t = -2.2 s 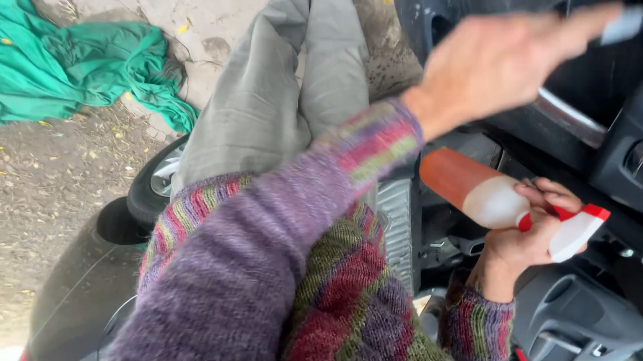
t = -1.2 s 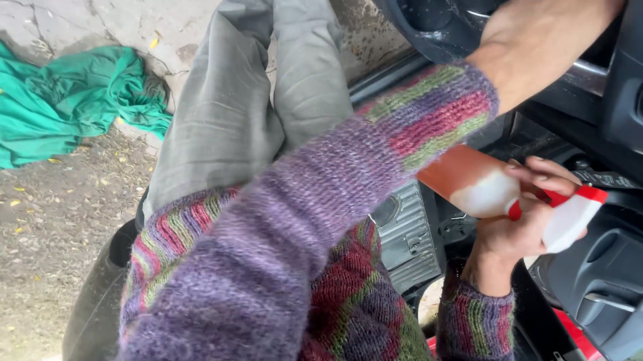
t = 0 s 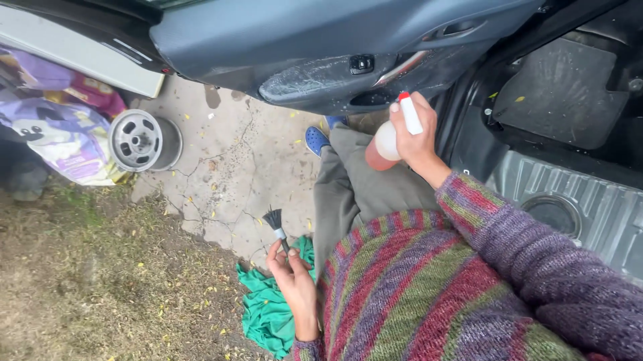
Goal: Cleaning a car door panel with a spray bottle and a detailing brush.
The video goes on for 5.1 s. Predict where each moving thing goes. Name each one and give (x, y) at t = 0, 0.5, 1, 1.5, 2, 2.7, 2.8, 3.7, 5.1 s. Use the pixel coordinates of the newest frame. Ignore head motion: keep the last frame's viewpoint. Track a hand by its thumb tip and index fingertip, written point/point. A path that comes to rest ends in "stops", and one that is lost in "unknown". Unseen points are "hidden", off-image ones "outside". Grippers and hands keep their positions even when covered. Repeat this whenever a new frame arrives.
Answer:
spray bottle with orange liquid: (390, 137) (326, 142) (259, 145) (273, 128) (383, 128) (493, 65) (480, 66) (339, 61) (508, 130)
black detailing brush: (281, 238) (284, 247) (279, 271) (284, 273) (300, 263) (330, 246) (331, 247) (311, 258) (197, 52)
left hand: (292, 252)/(277, 242) (291, 264)/(293, 249) (285, 269)/(281, 262) (292, 271)/(290, 268) (306, 261)/(303, 256) (336, 248)/(332, 242) (339, 249)/(333, 243) (316, 259)/(308, 253) (228, 31)/(231, 27)
right hand: (391, 106)/(396, 115) (313, 107)/(322, 116) (234, 109)/(247, 118) (241, 70)/(261, 90) (371, 72)/(381, 90) outside/(455, 0) outside (275, 1)/(285, 9) (515, 94)/(499, 92)

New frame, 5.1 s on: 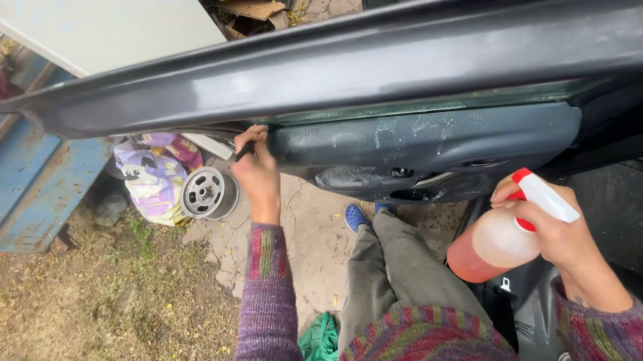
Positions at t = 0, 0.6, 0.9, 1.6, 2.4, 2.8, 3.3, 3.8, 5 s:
spray bottle with orange liquid: (505, 236) (501, 206) (493, 209) (514, 235) (525, 235) (481, 218) (494, 239) (516, 246) (392, 262)
black detailing brush: (247, 148) hidden hidden hidden hidden hidden (490, 117) (498, 132) (359, 273)
left hand: (273, 133)/(275, 131) (321, 147)/(323, 136) (413, 155)/(414, 146) (363, 184)/(364, 167) (389, 171)/(389, 158) (383, 174)/(383, 163) (476, 155)/(476, 151) (474, 165)/(479, 159) (397, 273)/(391, 259)
right hand: (511, 205)/(497, 200) (504, 148)/(500, 156) (492, 143)/(490, 138) (533, 186)/(536, 172) (543, 226)/(534, 216) (493, 193)/(495, 179) (499, 219)/(493, 215) (517, 232)/(510, 225) (482, 119)/(512, 112)

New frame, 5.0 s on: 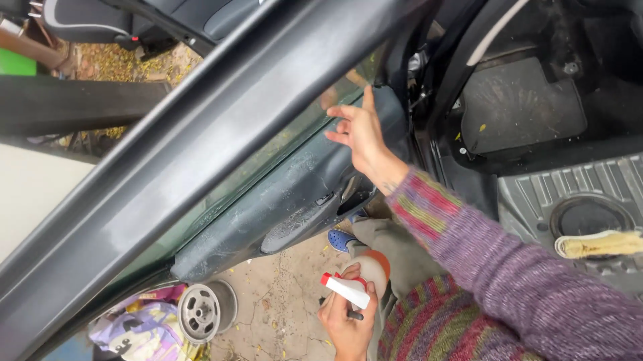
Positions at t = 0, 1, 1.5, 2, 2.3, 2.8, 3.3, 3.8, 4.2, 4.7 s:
spray bottle with orange liquid: (363, 279) (396, 296) (405, 301) (407, 305) (408, 302) (409, 300) (405, 299) (390, 300) (363, 275) (376, 284)
black detailing brush: (342, 310) (376, 317) (380, 320) (382, 326) (382, 326) (381, 325) (378, 327) (364, 327) (337, 297) (349, 308)
left hand: (373, 285)/(359, 276) (414, 300)/(399, 288) (419, 306)/(406, 294) (422, 313)/(408, 298) (423, 310)/(410, 296) (421, 313)/(408, 297) (418, 315)/(403, 301) (406, 317)/(391, 302) (376, 281)/(361, 262) (390, 293)/(376, 284)
right hand: (348, 113)/(370, 88) (337, 92)/(356, 78) (324, 121)/(343, 94) (326, 114)/(354, 90) (332, 128)/(346, 97) (329, 102)/(330, 100) (317, 115)/(320, 114) (313, 259)/(310, 256) (391, 219)/(362, 196) (355, 118)/(374, 107)

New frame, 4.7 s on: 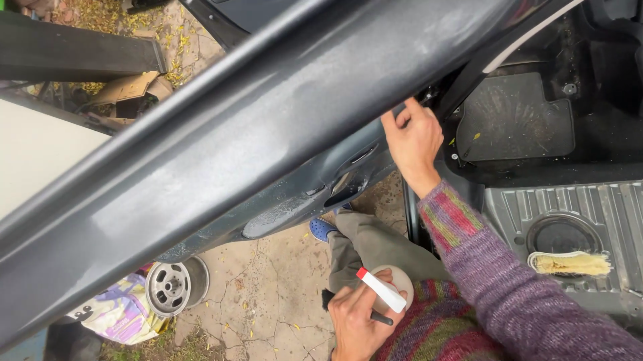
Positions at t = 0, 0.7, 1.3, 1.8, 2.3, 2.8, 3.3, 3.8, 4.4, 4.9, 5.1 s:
spray bottle with orange liquid: (387, 287) (376, 290) (404, 265) (409, 251) (396, 242) (394, 230) (326, 300) (304, 340) (294, 347) outside outside
black detailing brush: (357, 309) (348, 314) (389, 302) (333, 295) outside (329, 327) outside outside outside outside outside
left hand: (401, 297)/(387, 286) (391, 299)/(378, 290) (411, 299)/(406, 276) (316, 297)/(332, 293) (324, 357)/(324, 359) (323, 326)/(321, 328) outside outside outside outside outside
right hand: (380, 111)/(399, 102) (394, 247)/(385, 232) (406, 277)/(398, 254) (404, 242)/(402, 235) (387, 233)/(387, 228) (388, 220)/(384, 217) (326, 304)/(318, 298) outside/(298, 357) outside outside outside

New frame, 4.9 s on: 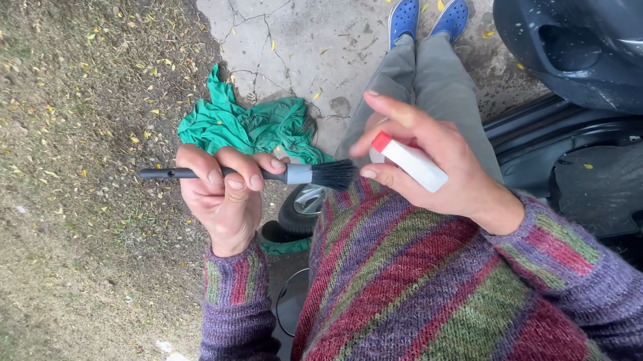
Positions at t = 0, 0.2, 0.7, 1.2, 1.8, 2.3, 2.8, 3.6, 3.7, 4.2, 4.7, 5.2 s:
spray bottle with orange liquid: (402, 155) (403, 161) (390, 149) (423, 131) (372, 156) (372, 150) (387, 157) (391, 172) (388, 178) (388, 165) (384, 163) (401, 152)
black detailing brush: (249, 174) (248, 173) (254, 179) (171, 185) (229, 187) (238, 197) (181, 201) (221, 226) (228, 232) (190, 203) (227, 192) (222, 190)
left hand: (237, 180)/(218, 175) (238, 181)/(218, 176) (244, 186)/(224, 181) (158, 190)/(137, 187) (203, 198)/(192, 192) (216, 208)/(202, 193) (160, 207)/(132, 198) (217, 236)/(194, 229) (228, 240)/(201, 232) (170, 215)/(161, 210) (211, 197)/(196, 193) (203, 197)/(189, 190)
right hand: (367, 178)/(368, 100) (364, 180)/(359, 120) (369, 166)/(379, 143) (398, 122)/(418, 103) (328, 220)/(310, 157) (337, 237)/(357, 197) (349, 186)/(369, 166) (329, 234)/(331, 200) (338, 233)/(351, 209) (354, 170)/(340, 115) (339, 202)/(341, 175) (359, 157)/(349, 122)

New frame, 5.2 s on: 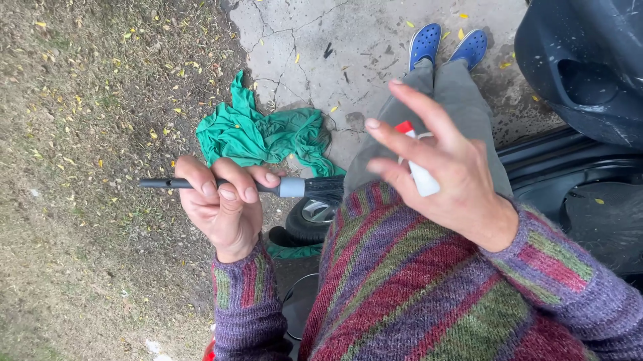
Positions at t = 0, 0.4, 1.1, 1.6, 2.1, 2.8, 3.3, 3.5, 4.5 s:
spray bottle with orange liquid: (419, 160) (431, 172) (464, 150) (455, 172) (633, 280) outside outside outside (642, 247)
black detailing brush: (243, 186) (273, 148) (308, 139) (328, 133) (431, 212) (456, 251) (472, 239) (465, 216) outside
left hand: (226, 191)/(212, 183) (280, 146)/(272, 152) (320, 171)/(318, 167) (319, 124)/(313, 122) (433, 207)/(445, 210) (458, 245)/(468, 251) (478, 239)/(495, 241) (472, 227)/(465, 226) outside
right hand: (377, 163)/(370, 128) (420, 147)/(412, 120) (469, 113)/(462, 73) (441, 155)/(438, 150) (640, 274)/(639, 253) outside outside outside outside

